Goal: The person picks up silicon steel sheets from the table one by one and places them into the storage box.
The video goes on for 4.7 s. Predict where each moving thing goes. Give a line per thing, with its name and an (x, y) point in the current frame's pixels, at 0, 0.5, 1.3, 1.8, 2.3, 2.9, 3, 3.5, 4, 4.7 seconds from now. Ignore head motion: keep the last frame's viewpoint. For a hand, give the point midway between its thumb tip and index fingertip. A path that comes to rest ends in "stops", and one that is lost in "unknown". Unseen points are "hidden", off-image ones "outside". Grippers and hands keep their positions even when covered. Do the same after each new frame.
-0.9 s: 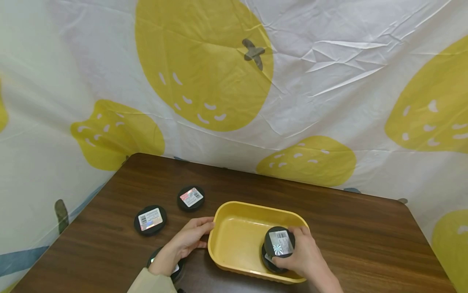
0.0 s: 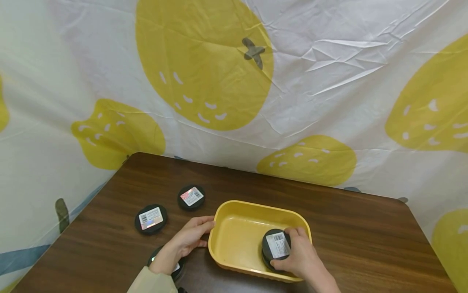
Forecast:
right hand: (272, 240) (270, 241) (274, 235) (282, 230) (289, 228) (295, 228) (296, 228) (302, 229) (312, 233) (322, 238)

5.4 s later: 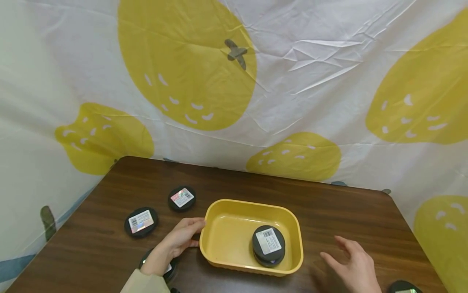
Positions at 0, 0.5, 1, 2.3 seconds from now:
right hand: (318, 238) (323, 240) (337, 245) (361, 258)

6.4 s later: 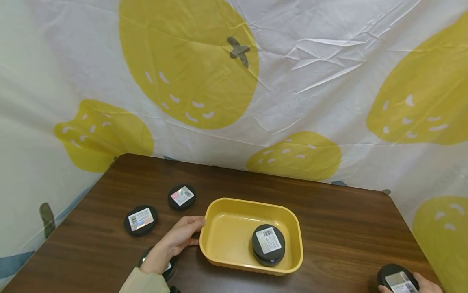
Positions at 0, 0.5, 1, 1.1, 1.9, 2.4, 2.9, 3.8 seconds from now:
black round disc with barcode label: hidden hidden (377, 268) (374, 267) (357, 259) (344, 250) (339, 246) (323, 239)

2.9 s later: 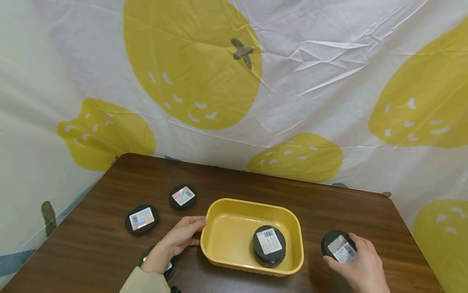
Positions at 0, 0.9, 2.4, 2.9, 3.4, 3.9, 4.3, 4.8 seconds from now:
black round disc with barcode label: (339, 247) (324, 240) (289, 233) (282, 234) (276, 235) (272, 237) stops
right hand: (326, 239) (311, 232) (280, 226) (274, 226) (267, 227) (264, 230) stops

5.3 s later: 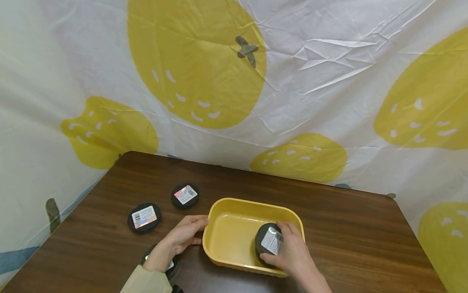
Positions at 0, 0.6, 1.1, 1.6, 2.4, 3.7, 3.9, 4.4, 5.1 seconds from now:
left hand: (210, 213) (210, 213) (210, 213) (209, 213) (204, 206) (191, 197) (187, 194) (180, 187) (182, 188)
right hand: (262, 232) (262, 232) (263, 230) (278, 221) (288, 218) (295, 218) (296, 219) (295, 221) (293, 223)

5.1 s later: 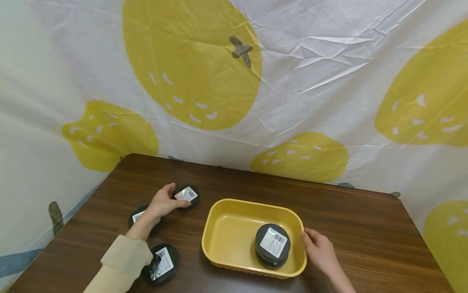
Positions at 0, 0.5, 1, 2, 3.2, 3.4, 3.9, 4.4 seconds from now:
black round disc with barcode label: (186, 195) (186, 195) (188, 195) (190, 197) (199, 185) (200, 185) (206, 187) (211, 191)
left hand: (182, 190) (184, 189) (186, 191) (190, 199) (197, 182) (198, 182) (203, 184) (209, 187)

